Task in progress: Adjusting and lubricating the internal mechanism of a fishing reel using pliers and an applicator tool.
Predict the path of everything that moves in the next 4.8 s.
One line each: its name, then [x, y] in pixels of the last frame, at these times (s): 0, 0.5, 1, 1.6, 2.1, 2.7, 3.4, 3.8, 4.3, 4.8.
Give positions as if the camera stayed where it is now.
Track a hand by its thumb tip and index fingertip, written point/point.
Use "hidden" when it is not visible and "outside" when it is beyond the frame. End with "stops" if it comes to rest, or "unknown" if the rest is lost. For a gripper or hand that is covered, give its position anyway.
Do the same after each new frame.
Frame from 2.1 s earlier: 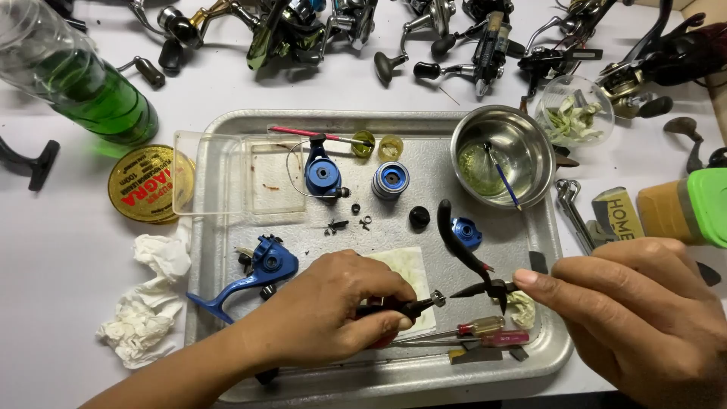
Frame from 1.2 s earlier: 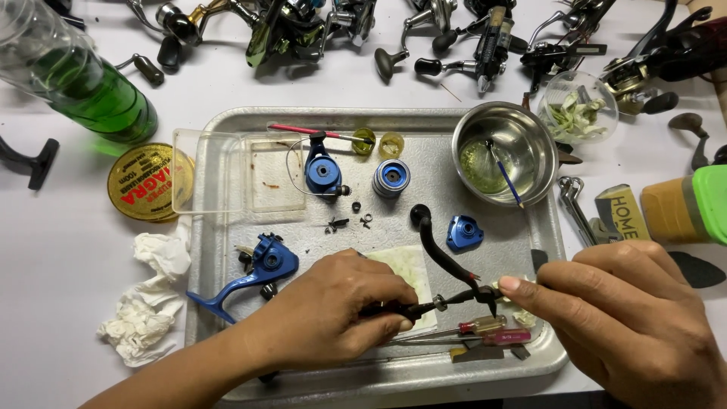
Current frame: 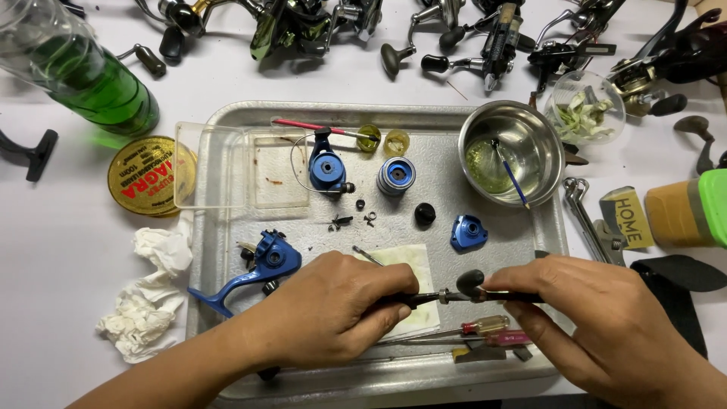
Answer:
black-handled pliers: [479, 294] [473, 294] [469, 294] [464, 295] [461, 286] [452, 282] [422, 250] [433, 257] [426, 245] [434, 253]
red-handled pliers: [409, 300] [408, 300] [405, 301] [406, 299] [410, 291] [394, 311] [377, 293] [382, 299] [373, 288] [375, 290]
small metal ball bearing: [444, 297] [441, 297] [437, 297] [432, 296] [430, 289] [422, 297] [399, 272] [407, 277] [400, 269] [400, 278]
left hand: [406, 311]/[407, 304] [402, 312]/[394, 299] [411, 316]/[390, 298] [415, 310]/[379, 298] [414, 303]/[381, 291] [397, 321]/[437, 223] [407, 298]/[417, 248] [417, 311]/[422, 252] [409, 300]/[413, 243] [401, 294]/[422, 254]
right hand: [513, 305]/[492, 282] [475, 309]/[456, 290] [470, 307]/[473, 306] [461, 312]/[440, 287] [456, 300]/[471, 309] [451, 298]/[463, 293] [424, 259]/[424, 229] [479, 263]/[507, 183] [407, 285]/[389, 261] [407, 288]/[413, 273]

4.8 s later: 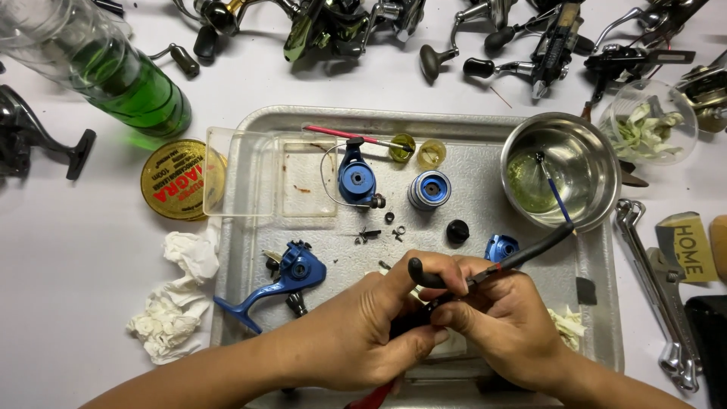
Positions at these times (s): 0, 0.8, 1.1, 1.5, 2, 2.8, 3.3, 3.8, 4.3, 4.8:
black-handled pliers: [470, 282] [488, 309] [490, 319] [491, 320] [475, 302] [484, 312] [494, 329] [493, 324] [485, 315] [498, 290]
red-handled pliers: [407, 323] [409, 346] [410, 356] [413, 356] [412, 339] [425, 341] [433, 338] [440, 323] [439, 321] [440, 314]
small metal ball bearing: [432, 306] hidden hidden hidden [438, 322] [456, 329] [460, 336] [458, 323] [452, 319] [469, 302]
left hand: [434, 327]/[460, 290] [436, 357]/[468, 325] [452, 370]/[470, 334] [457, 380]/[475, 333] [453, 369]/[459, 303] [437, 357]/[443, 340] [433, 349]/[444, 335] [446, 333]/[430, 322] [417, 323]/[414, 324] [441, 332]/[500, 234]
right hand: [436, 312]/[444, 296] [440, 339]/[469, 332] [442, 352]/[448, 349] [433, 357]/[461, 347] [472, 334]/[479, 322] [483, 326]/[483, 308] [490, 342]/[493, 327] [488, 330]/[483, 317] [482, 327]/[503, 335] [495, 305]/[504, 283]

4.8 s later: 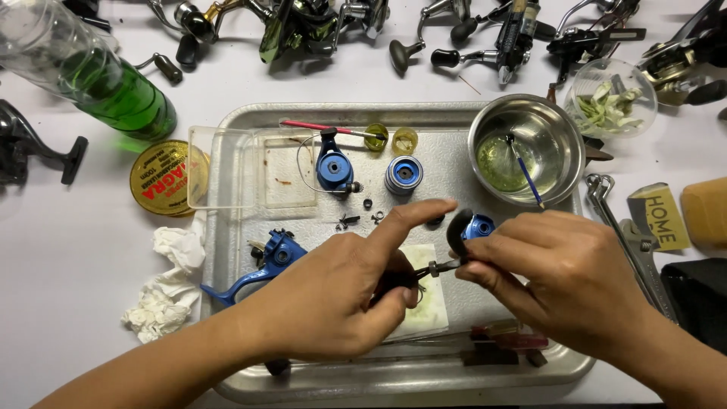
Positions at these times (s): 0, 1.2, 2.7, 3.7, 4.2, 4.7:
black-handled pliers: [463, 258] [453, 233] [441, 253] [450, 256] [449, 250] [445, 254]
small metal ball bearing: [434, 269] [424, 248] [417, 264] [424, 272] stops
left hand: [407, 296]/[456, 202] [418, 275]/[439, 220] [407, 280]/[417, 259] [413, 276]/[414, 278] stops
right hand: [460, 271]/[469, 252] [458, 269]/[445, 214] [441, 261]/[441, 249] [442, 268]/[451, 257] [445, 257]/[450, 254] [441, 263]/[446, 260]

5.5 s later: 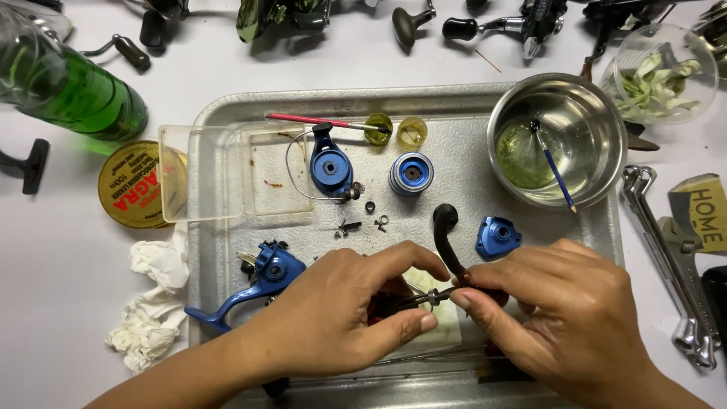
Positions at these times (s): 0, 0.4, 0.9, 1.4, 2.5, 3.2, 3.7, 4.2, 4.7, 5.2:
black-handled pliers: [465, 282] [468, 292] [475, 296] [482, 290] [473, 291] [485, 294] [481, 291] [477, 294] [489, 295] [486, 291]
red-handled pliers: [400, 303] [407, 308] [415, 299] [402, 302] stops
small metal ball bearing: [434, 297] [437, 306] stops
left hand: [433, 321]/[446, 283] [439, 318]/[446, 303] [440, 318]/[450, 303] [436, 316]/[428, 311] [430, 314]/[449, 297] [437, 319]/[455, 304] [428, 312]/[444, 299] stops
right hand: [458, 292]/[470, 288] [463, 300]/[479, 293] [468, 304]/[482, 294] [472, 296]/[490, 286] [468, 294]/[486, 295] [482, 300]/[495, 292] [476, 295]/[491, 292] [473, 302]/[488, 295] [484, 303]/[504, 296] [479, 298]/[495, 291]

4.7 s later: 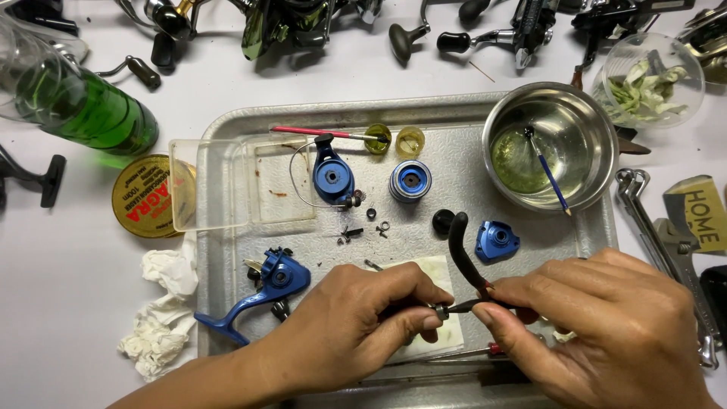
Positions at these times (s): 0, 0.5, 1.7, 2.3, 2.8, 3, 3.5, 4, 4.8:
black-handled pliers: [486, 294] [483, 290] [492, 293] [482, 295] [481, 296] [481, 299] [476, 299] [467, 285] [452, 288]
small metal ball bearing: [442, 311] [440, 306] [439, 311] [439, 309] [439, 307] [439, 311] [437, 312] [431, 300] [428, 291]
left hand: [435, 318]/[445, 304] [431, 310]/[441, 302] [438, 320]/[445, 303] [438, 321]/[441, 301] [433, 316]/[442, 298] [432, 319]/[441, 301] [430, 315]/[433, 305] [423, 306]/[425, 295] [431, 303]/[428, 286]
right hand: [482, 303]/[501, 295] [476, 298]/[492, 291] [484, 301]/[504, 293] [478, 301]/[498, 296] [475, 301]/[495, 302] [472, 303]/[494, 303] [471, 305]/[491, 302] [459, 293]/[474, 284] [460, 290]/[460, 284]

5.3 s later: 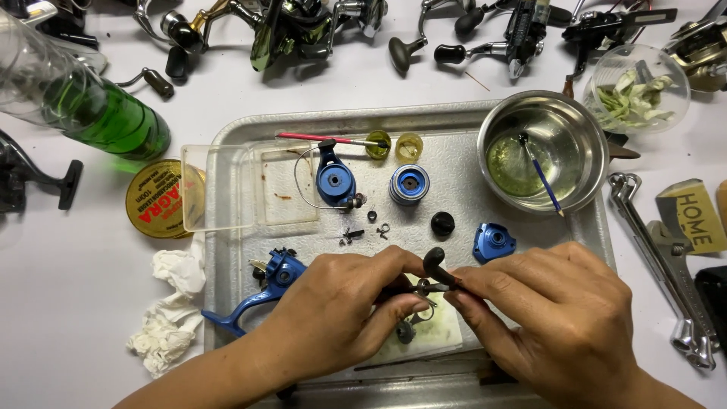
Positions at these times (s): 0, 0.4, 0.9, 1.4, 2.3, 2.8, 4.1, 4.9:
black-handled pliers: [448, 282] [450, 284] [453, 284] [479, 276] [473, 270] [465, 278] [450, 286] [455, 272]
red-handled pliers: [398, 291] [398, 295] [399, 296] [398, 289] [397, 289] [394, 294] [407, 292] [398, 276]
left hand: [426, 301]/[424, 275] [421, 300]/[418, 278] [432, 309]/[428, 287] [424, 300]/[417, 287] [413, 305]/[417, 266] [414, 303]/[406, 278] [421, 300]/[405, 289] [386, 283]/[389, 282]
right hand: [456, 285]/[456, 277] [451, 287]/[455, 281] [456, 286]/[460, 283] [476, 283]/[486, 274] [466, 282]/[480, 269] [466, 281]/[465, 271] [450, 301]/[458, 288] [450, 288]/[445, 274]

